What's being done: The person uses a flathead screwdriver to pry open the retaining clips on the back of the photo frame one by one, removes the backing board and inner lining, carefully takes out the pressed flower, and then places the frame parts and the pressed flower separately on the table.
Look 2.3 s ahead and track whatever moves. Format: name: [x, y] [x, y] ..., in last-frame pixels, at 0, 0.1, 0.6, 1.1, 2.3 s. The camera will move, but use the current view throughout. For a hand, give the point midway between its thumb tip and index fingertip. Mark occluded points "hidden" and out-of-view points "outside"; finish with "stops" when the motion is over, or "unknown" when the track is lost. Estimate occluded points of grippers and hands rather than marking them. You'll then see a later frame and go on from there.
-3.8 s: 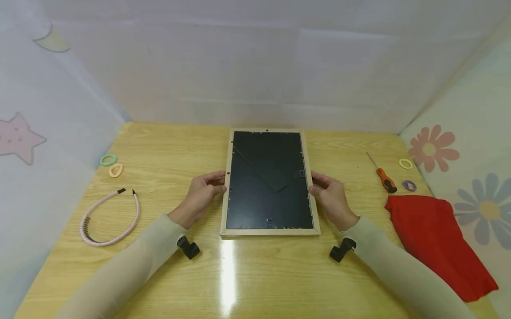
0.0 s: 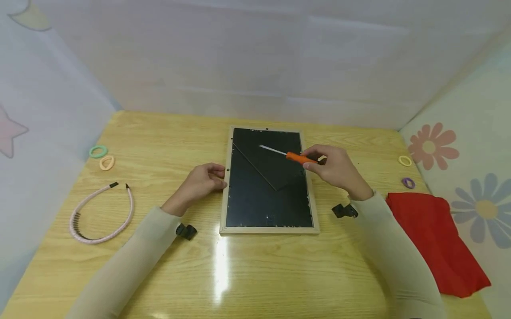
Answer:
orange-handled flathead screwdriver: [294, 157] [284, 164] [266, 181] [265, 183] [256, 177]
right hand: [296, 162] [287, 167] [269, 181] [269, 184] [257, 174]

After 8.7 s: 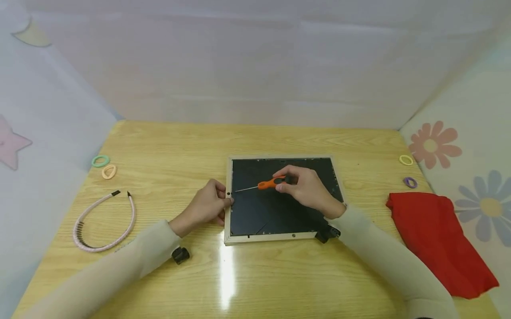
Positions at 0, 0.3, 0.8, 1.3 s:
orange-handled flathead screwdriver: [265, 185] [265, 187] [256, 182] [226, 178]
right hand: [268, 182] [267, 185] [257, 177] [211, 170]

